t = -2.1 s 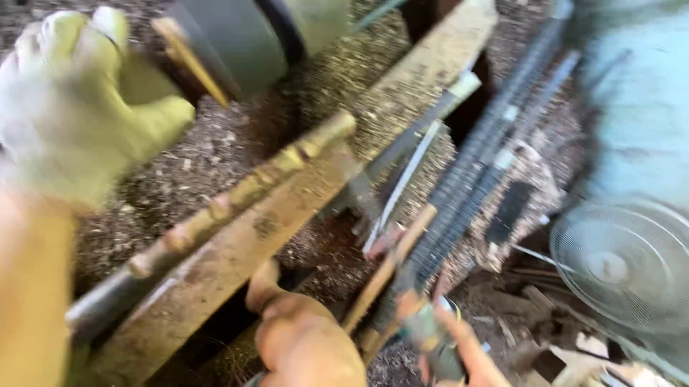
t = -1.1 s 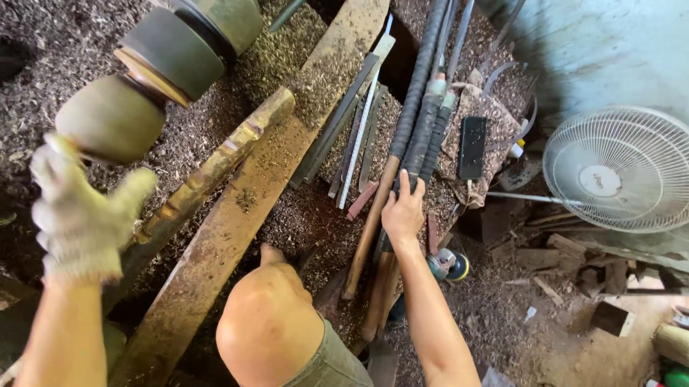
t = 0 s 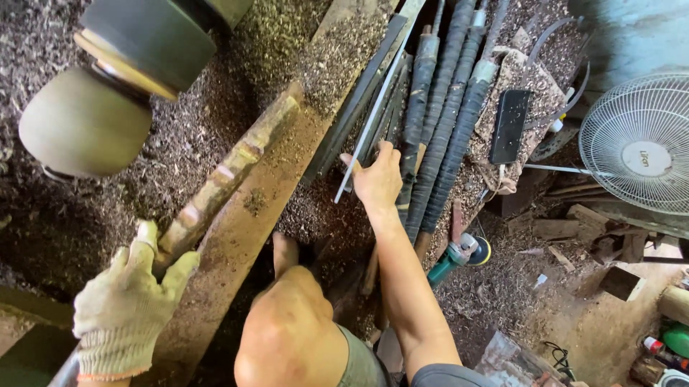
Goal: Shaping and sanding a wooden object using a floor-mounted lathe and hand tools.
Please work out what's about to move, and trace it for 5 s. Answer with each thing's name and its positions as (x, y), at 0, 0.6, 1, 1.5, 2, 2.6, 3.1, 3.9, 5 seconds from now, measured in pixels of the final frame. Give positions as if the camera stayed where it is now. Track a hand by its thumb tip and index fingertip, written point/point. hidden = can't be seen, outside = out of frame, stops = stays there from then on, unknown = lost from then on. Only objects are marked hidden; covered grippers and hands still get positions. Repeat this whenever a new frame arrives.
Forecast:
short pointed flat steel blade: (390, 124) (386, 197) (272, 209) (247, 207) (217, 192) (212, 189) (211, 189) (229, 162) (208, 189)
long notched tool-rest bar: (178, 236) (186, 214) (242, 164) (118, 283) stops
left hand: (197, 258)/(146, 228) (207, 221)/(172, 190) (220, 204)/(227, 181) (190, 157)/(204, 163) (171, 137)/(191, 143) (167, 134)/(183, 139) (166, 135)/(180, 138) (169, 133)/(191, 133) (164, 136)/(178, 139)
right hand: (346, 158)/(380, 146) (368, 256)/(369, 244) (299, 253)/(296, 243) (288, 253)/(285, 243) (247, 240)/(241, 198) (232, 229)/(225, 194) (232, 228)/(225, 195) (258, 188)/(237, 158) (223, 228)/(214, 196)

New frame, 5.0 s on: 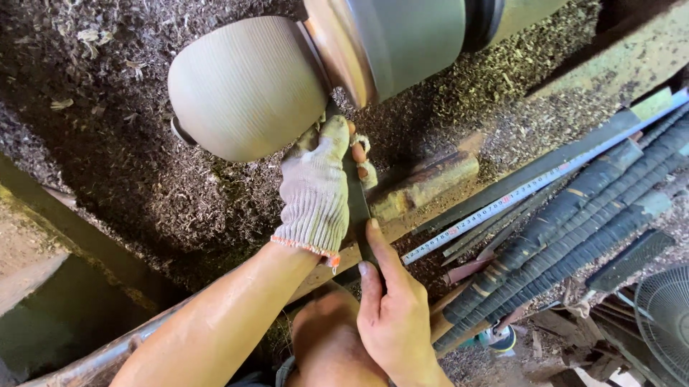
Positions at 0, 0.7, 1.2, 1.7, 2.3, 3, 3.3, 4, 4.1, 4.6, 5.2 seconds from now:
short pointed flat steel blade: (356, 204) (352, 202) (363, 210) (526, 212) hidden hidden hidden hidden hidden hidden hidden
long dark flat steel scraper: (527, 174) (527, 174) (527, 174) (527, 174) (540, 154) (504, 231) (369, 294) (372, 242) (369, 242) (366, 240) (365, 237)
long notched tool-rest bar: (188, 306) (188, 306) (188, 306) (188, 306) (190, 334) (201, 325) stops
left hand: (341, 121)/(350, 129) (340, 119)/(344, 131) (348, 149)/(345, 162) (333, 78)/(290, 26) (346, 276)/(301, 245) (268, 167)/(186, 77) (241, 181)/(162, 112) (312, 153)/(323, 161) (303, 150)/(313, 156) (295, 143)/(302, 153) (314, 140)/(315, 152)
right hand: (365, 265)/(373, 226) (356, 264)/(367, 224) (385, 286)/(397, 248) (485, 244)/(507, 227) (485, 170)/(528, 162) (513, 229)/(536, 192) (403, 316)/(390, 281) (412, 289)/(404, 236) (409, 287)/(401, 238) (402, 282)/(399, 239) (397, 285)/(400, 245)

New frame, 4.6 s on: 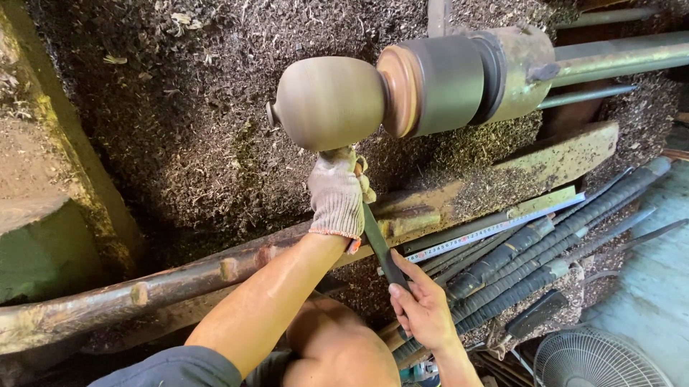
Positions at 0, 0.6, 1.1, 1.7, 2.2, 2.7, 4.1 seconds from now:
long dark flat steel scraper: (378, 242) (378, 239) (376, 243) (378, 242) (383, 240) (399, 231) (400, 239)
left hand: (348, 145)/(349, 155) (362, 148)/(359, 158) (341, 156)/(347, 162) (349, 160)/(353, 164) (363, 156)/(364, 164) (357, 151)/(367, 158) (370, 150)/(376, 160)
right hand: (392, 289)/(395, 253) (387, 291)/(396, 258) (394, 293)/(394, 259) (397, 299)/(398, 263) (398, 297)/(402, 264) (425, 285)/(420, 242) (415, 294)/(421, 265)

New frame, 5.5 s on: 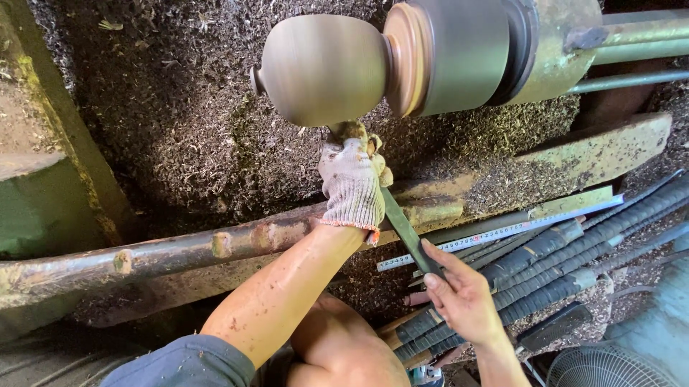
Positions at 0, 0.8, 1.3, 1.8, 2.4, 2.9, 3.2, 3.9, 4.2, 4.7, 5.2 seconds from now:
long dark flat steel scraper: (398, 219) (413, 212) (418, 189) (419, 188) (423, 183) (423, 185) (424, 187) (418, 202) (417, 190) (416, 196) (412, 205)
left hand: (358, 134)/(368, 140) (385, 118)/(388, 129) (368, 122)/(379, 129) (377, 122)/(383, 123) (388, 116)/(397, 120) (393, 115)/(401, 122) (390, 116)/(400, 126) (377, 124)/(391, 134) (392, 114)/(399, 125) (385, 117)/(394, 129) (360, 128)/(377, 144)
right hand: (425, 281)/(424, 245) (437, 281)/(444, 248) (460, 248)/(455, 218) (457, 248)/(460, 220) (451, 248)/(459, 225) (449, 251)/(457, 230) (451, 251)/(462, 230) (449, 269)/(455, 242) (436, 261)/(446, 238) (446, 260)/(454, 236) (444, 270)/(447, 239)

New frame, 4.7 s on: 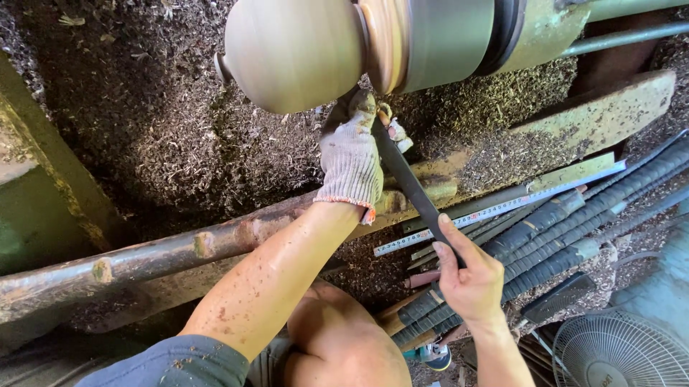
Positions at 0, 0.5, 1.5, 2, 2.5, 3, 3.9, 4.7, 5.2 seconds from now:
long dark flat steel scraper: (406, 178) (403, 188) (388, 202) (383, 198) (367, 203) (362, 212) (408, 266) (318, 226) (282, 212)
long notched tool-rest bar: (217, 241) (217, 241) (217, 241) (217, 241) (217, 241) (217, 241) (217, 241) (149, 214) (44, 228)
left hand: (369, 98)/(379, 110) (344, 112)/(362, 127) (336, 110)/(358, 117) (321, 115)/(349, 125) (361, 103)/(363, 118) (347, 100)/(351, 109) (316, 64)/outside (225, 212)/(260, 165) (298, 102)/(303, 107)
right hand: (439, 242)/(447, 217) (438, 252)/(440, 221) (411, 261)/(419, 230) (416, 255)/(416, 224) (368, 281)/(383, 252) (373, 281)/(387, 250) (456, 368)/(459, 323) (300, 311)/(327, 281) (268, 290)/(292, 263)

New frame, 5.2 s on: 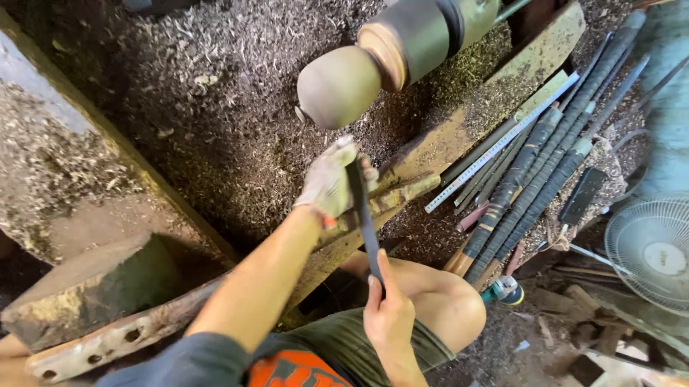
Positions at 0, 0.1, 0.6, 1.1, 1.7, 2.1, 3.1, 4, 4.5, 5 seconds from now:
long dark flat steel scraper: (365, 220) (369, 210) (368, 206) (367, 208) (366, 208) (362, 207) (342, 218) (336, 231) stops
left hand: (352, 148)/(353, 150) (361, 140)/(361, 140) (350, 133)/(353, 136) (340, 136)/(347, 135) (349, 131)/(352, 137) (352, 130)/(355, 137) (350, 141)/(352, 146) (339, 141)/(344, 145) (335, 140)/(338, 144) (333, 144)/(336, 145)
right hand: (373, 278)/(384, 251) (375, 268)/(386, 241) (379, 256)/(386, 231) (385, 261)/(387, 234) (376, 259)/(385, 234) (371, 263)/(380, 237) (339, 277)/(350, 245) (333, 279)/(346, 249) (340, 278)/(349, 247) (334, 281)/(344, 248)

